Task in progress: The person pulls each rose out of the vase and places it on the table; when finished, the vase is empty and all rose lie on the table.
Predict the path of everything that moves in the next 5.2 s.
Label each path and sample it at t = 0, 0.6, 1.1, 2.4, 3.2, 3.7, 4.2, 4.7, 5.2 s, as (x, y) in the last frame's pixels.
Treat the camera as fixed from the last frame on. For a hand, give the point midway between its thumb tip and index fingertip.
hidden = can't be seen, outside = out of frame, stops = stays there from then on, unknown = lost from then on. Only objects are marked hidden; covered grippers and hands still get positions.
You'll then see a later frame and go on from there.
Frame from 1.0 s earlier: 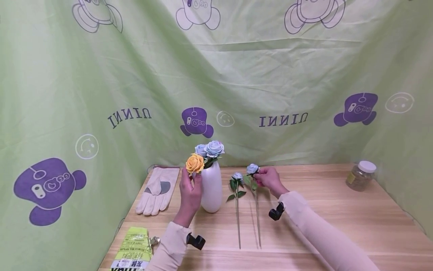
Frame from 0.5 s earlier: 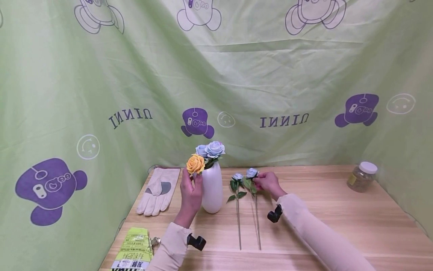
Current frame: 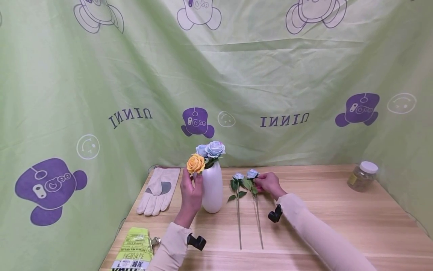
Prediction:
right hand: (256, 182) (259, 188) (263, 186) (223, 154) (215, 152) (216, 153) (218, 151) stops

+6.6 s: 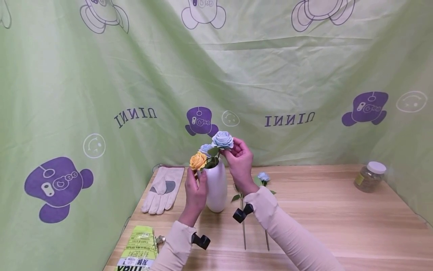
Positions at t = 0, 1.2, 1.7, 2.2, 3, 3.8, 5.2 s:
light blue rose with leaves: (221, 143) (231, 135) (237, 134) (246, 134) (264, 129) (273, 128) (272, 166)
right hand: (225, 143) (236, 132) (243, 128) (255, 127) (276, 118) (292, 115) (279, 151)

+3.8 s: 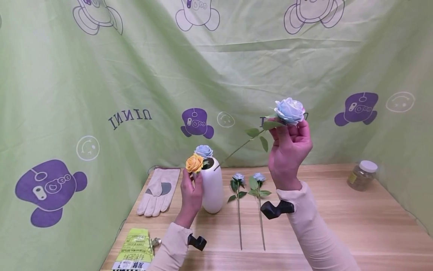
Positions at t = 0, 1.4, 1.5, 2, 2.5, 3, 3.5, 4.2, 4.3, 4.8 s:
light blue rose with leaves: (267, 129) (266, 167) (267, 170) (273, 179) (275, 184) (273, 188) (270, 190) stops
right hand: (285, 116) (274, 151) (274, 153) (277, 162) (279, 169) (277, 175) (274, 178) (275, 179) (275, 180) (276, 183)

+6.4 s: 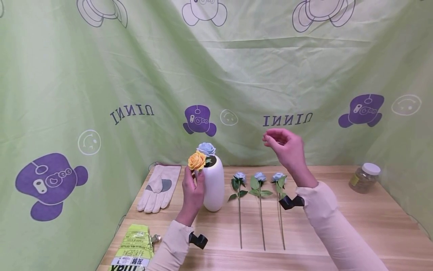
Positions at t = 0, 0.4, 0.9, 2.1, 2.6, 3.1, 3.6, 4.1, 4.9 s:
light blue rose with bare stem: (206, 149) (206, 149) (206, 149) (206, 150) (205, 150) (206, 147) (207, 144) (206, 141) (208, 136)
right hand: (266, 135) (246, 133) (225, 140) (207, 155) (207, 154) (207, 149) (209, 146) (207, 141) (208, 135)

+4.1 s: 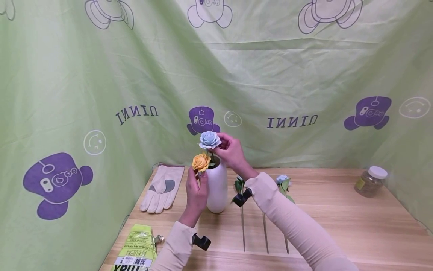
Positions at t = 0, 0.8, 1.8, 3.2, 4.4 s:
light blue rose with bare stem: (210, 142) (213, 138) (214, 133) (215, 126) (233, 114)
right hand: (211, 143) (212, 137) (214, 130) (215, 120) (236, 100)

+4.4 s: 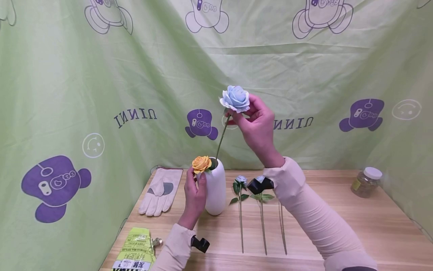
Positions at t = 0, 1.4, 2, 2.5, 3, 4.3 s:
light blue rose with bare stem: (229, 116) (259, 132) (266, 149) (279, 166) (293, 182) (299, 196)
right hand: (232, 102) (262, 117) (268, 133) (279, 149) (293, 165) (302, 186)

